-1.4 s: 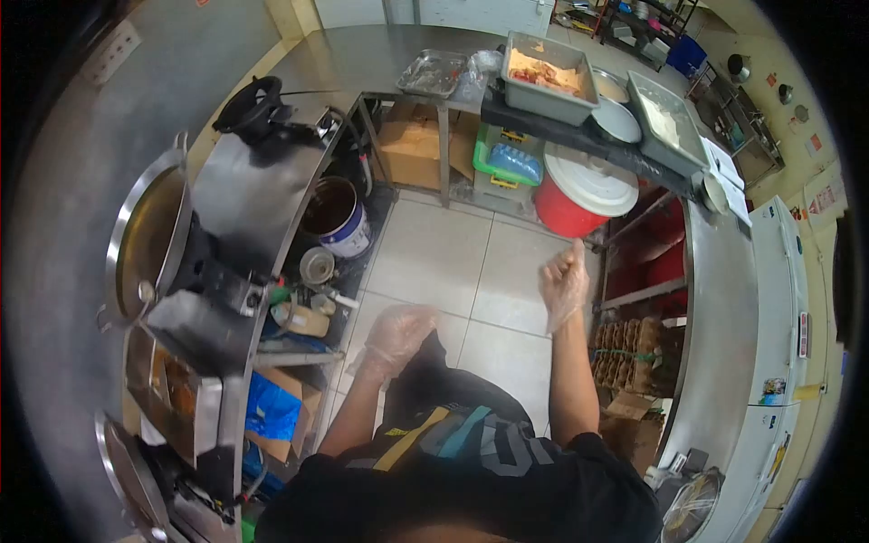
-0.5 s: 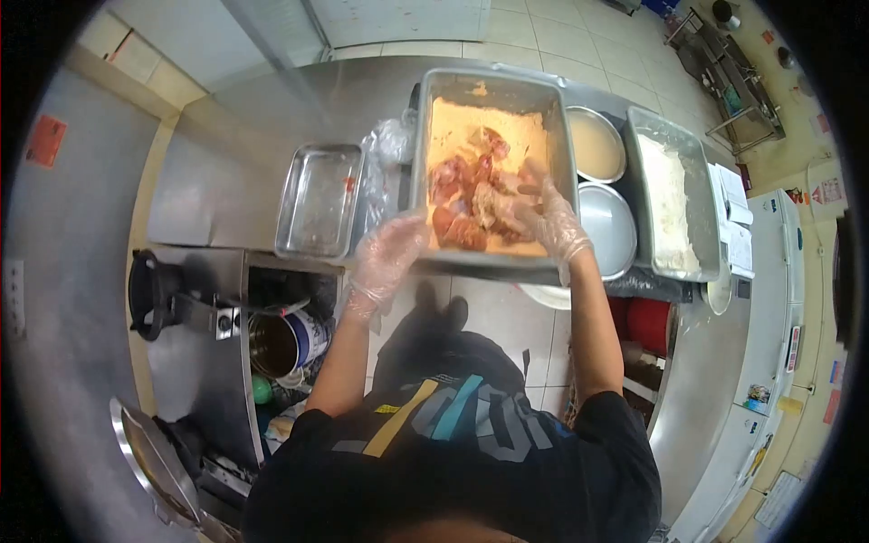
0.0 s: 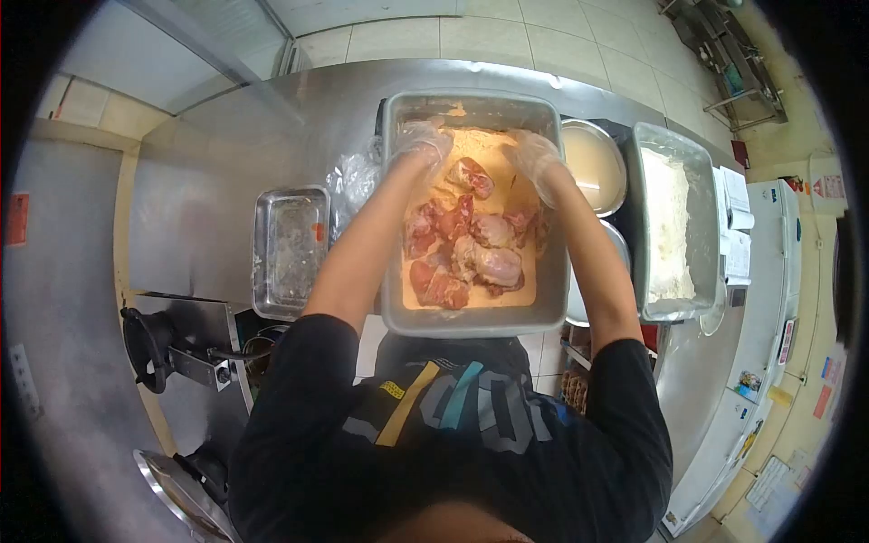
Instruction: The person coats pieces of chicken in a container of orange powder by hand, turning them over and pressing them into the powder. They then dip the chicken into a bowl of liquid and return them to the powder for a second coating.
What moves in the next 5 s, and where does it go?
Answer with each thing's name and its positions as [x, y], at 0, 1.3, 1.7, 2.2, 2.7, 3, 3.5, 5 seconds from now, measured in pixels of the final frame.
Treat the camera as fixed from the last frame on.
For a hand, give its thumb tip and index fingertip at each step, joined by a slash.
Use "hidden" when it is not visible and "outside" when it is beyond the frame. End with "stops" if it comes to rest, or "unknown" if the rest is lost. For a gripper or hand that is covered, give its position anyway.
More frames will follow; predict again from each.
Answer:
left hand: [447, 135]/[441, 121] [469, 199]/[437, 189] [467, 224]/[461, 235] [462, 248]/[450, 251] [469, 231]/[456, 239] [448, 226]/[443, 241] [465, 242]/[452, 254] [481, 177]/[440, 166]
right hand: [507, 148]/[510, 134] [490, 223]/[520, 197] [477, 246]/[484, 230] [479, 258]/[487, 256] [480, 244]/[492, 223] [479, 242]/[485, 229] [473, 251]/[473, 235] [488, 173]/[508, 166]

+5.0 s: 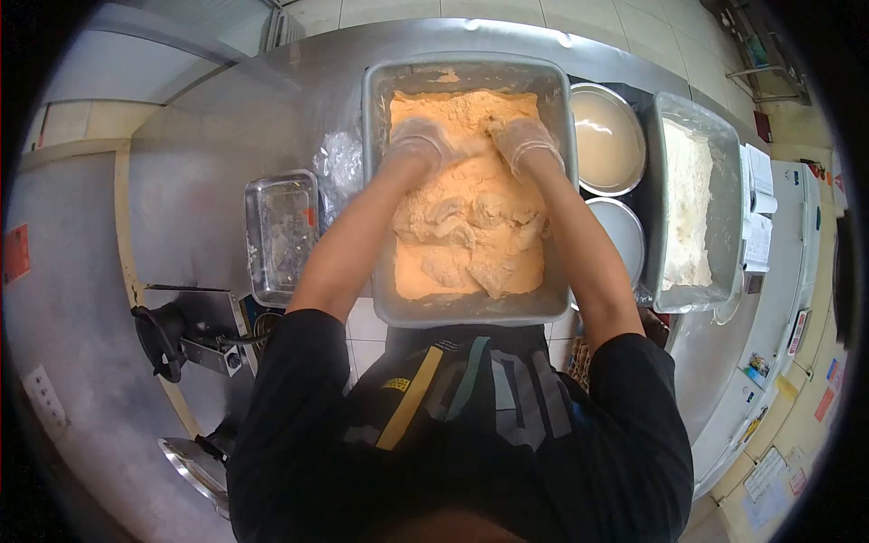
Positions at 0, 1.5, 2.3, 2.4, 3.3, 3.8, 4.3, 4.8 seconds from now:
left hand: [477, 156]/[431, 141] [455, 194]/[449, 208] [485, 255]/[472, 240] [484, 253]/[475, 237] [476, 118]/[461, 130] [464, 204]/[450, 204] [471, 230]/[435, 216] [460, 237]/[439, 227]
right hand: [487, 147]/[510, 137] [483, 217]/[497, 205] [470, 278]/[479, 247] [469, 279]/[483, 248] [470, 132]/[487, 107] [482, 211]/[490, 181] [495, 166]/[514, 166] [392, 122]/[405, 102]

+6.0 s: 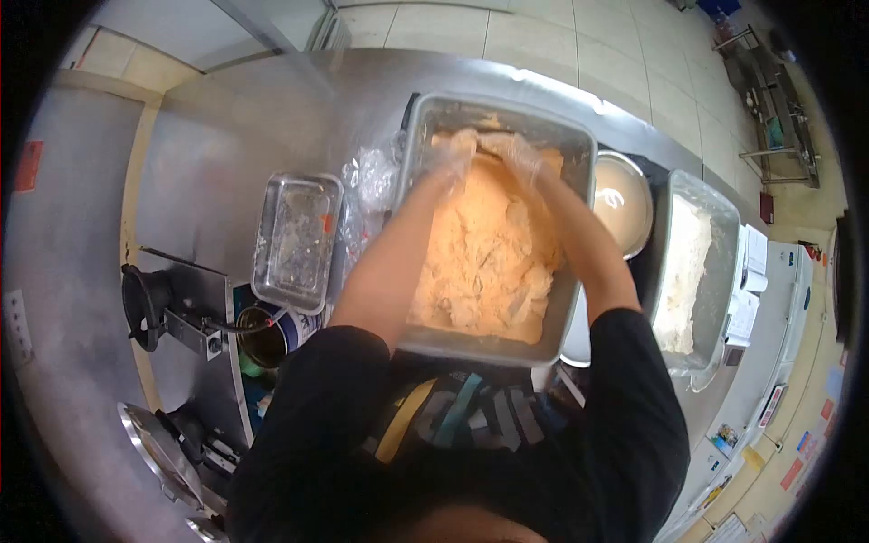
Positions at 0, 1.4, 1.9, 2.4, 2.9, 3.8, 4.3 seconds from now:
left hand: [470, 145]/[471, 146] [456, 227]/[450, 227] [473, 283]/[466, 262] [464, 295]/[463, 290] [474, 303]/[472, 299] [462, 267]/[460, 252] [456, 278]/[457, 262]
right hand: [482, 139]/[475, 141] [511, 226]/[521, 215] [526, 273]/[533, 258] [515, 317]/[521, 310] [519, 325]/[521, 319] [528, 301]/[536, 287] [527, 304]/[540, 290]

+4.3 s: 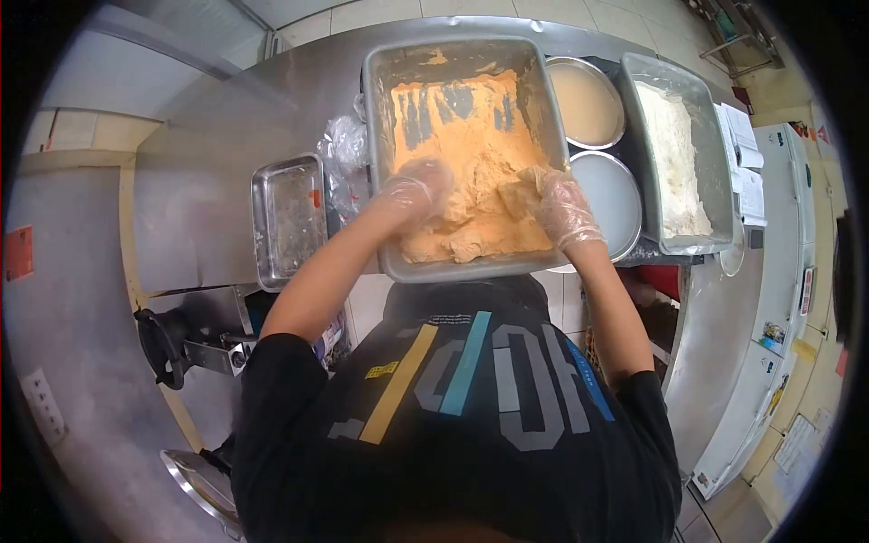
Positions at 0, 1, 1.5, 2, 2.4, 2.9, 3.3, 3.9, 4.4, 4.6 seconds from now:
small chicken piece: [455, 201] [448, 85] stops
broad chicken piece: [520, 194] [475, 148] [463, 140] [468, 127] [468, 129] [470, 124] [465, 126] [461, 121] [461, 127] [465, 129]
left hand: [446, 196]/[443, 184] [446, 153]/[437, 139] [444, 134]/[445, 140] [452, 130]/[456, 132] [455, 140]/[462, 137] [456, 125]/[449, 127] [429, 85]/[446, 110] [439, 83]/[448, 95] [451, 87]/[454, 101] [447, 96]/[456, 105]
right hand: [520, 190]/[530, 177] [460, 164]/[465, 138] [457, 166]/[466, 144] [467, 138]/[467, 120] [464, 147]/[464, 138] [477, 113]/[485, 101] [477, 123]/[490, 103] [459, 123]/[464, 116] [469, 106]/[470, 84] [471, 119]/[473, 88]

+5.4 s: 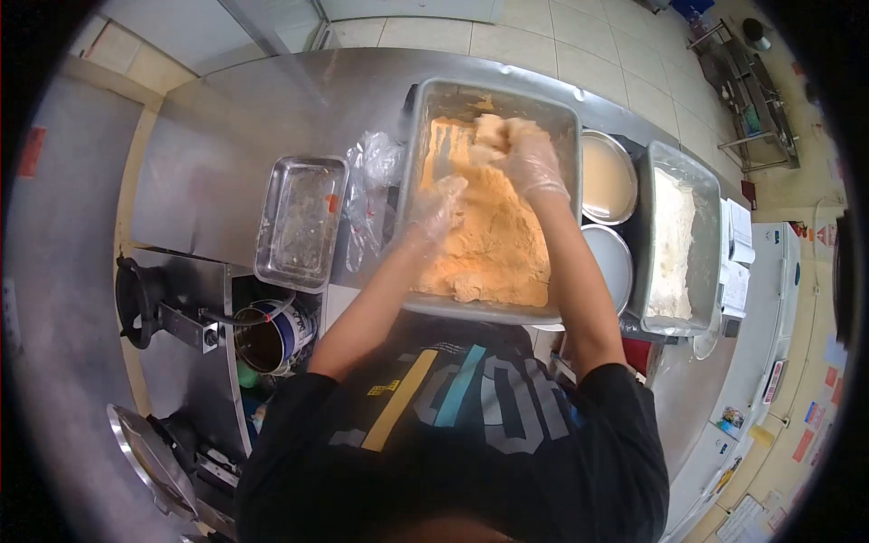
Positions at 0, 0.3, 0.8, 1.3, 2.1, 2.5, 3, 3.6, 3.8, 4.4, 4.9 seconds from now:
broad chicken piece: [489, 152] [451, 142] stops
long chicken piece: hidden hidden hidden hidden [474, 238] [468, 243] [469, 238] [478, 220] [482, 214] [492, 194] [470, 125]
plump chicken piece: hidden hidden hidden hidden [515, 211] [509, 213] [521, 212] [542, 220] [557, 227] [527, 240] [541, 231]
left hand: [461, 181]/[462, 181] [459, 207]/[451, 189] [497, 241]/[490, 220] [489, 256]/[485, 231] [476, 253]/[472, 227] [498, 220]/[475, 217] [481, 215]/[474, 208] [515, 212]/[507, 201] [519, 234]/[505, 221] [500, 165]/[496, 161] [459, 98]/[453, 95]
right hand: [486, 143]/[505, 135] [493, 137]/[506, 123] [522, 231]/[528, 222] [512, 229]/[517, 203] [529, 227]/[524, 209] [522, 224]/[513, 211] [524, 214]/[531, 190] [536, 228]/[540, 206] [553, 236]/[556, 209] [528, 234]/[524, 217] [552, 208]/[544, 207]

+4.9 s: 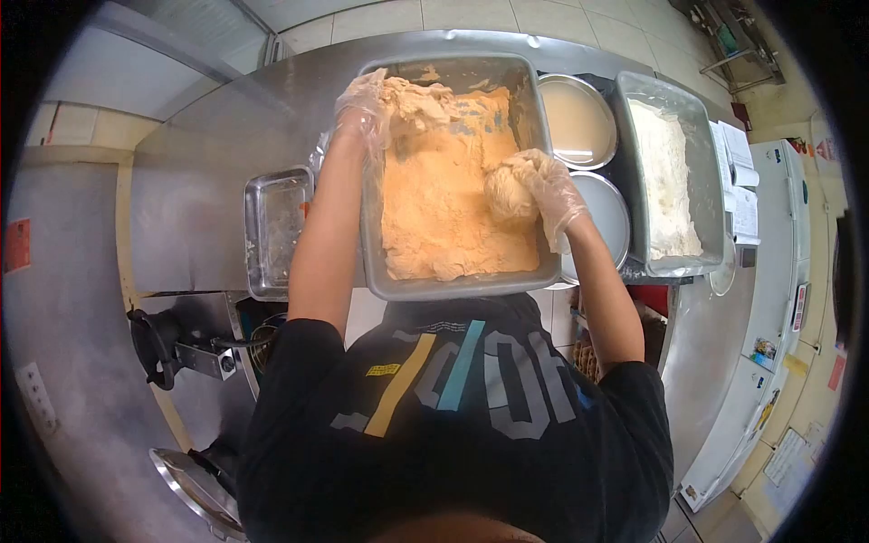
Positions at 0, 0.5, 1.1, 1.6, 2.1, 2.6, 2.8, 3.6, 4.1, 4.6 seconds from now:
plump chicken piece: [509, 191] [475, 179] [474, 158] [468, 140] [455, 186] [410, 101] stops
rounded chicken piece: hidden hidden hidden hidden hidden hidden [502, 186] [483, 150] [475, 160] [475, 168]
left hand: [389, 78]/[386, 76] [449, 145]/[459, 150] [459, 162]/[458, 161] [465, 149]/[457, 140] [436, 146]/[459, 155] [439, 179]/[433, 169] [458, 221]/[455, 198] [426, 230]/[428, 222] [454, 158]/[450, 166] [479, 159]/[474, 154]
right hand: [515, 165]/[507, 165] [465, 192]/[476, 150] [475, 165]/[475, 155] [466, 165]/[472, 158] [458, 181]/[461, 155] [484, 166]/[489, 141] [497, 201]/[507, 183] [482, 155]/[475, 149] [489, 168]/[479, 150] [471, 153]/[494, 122]

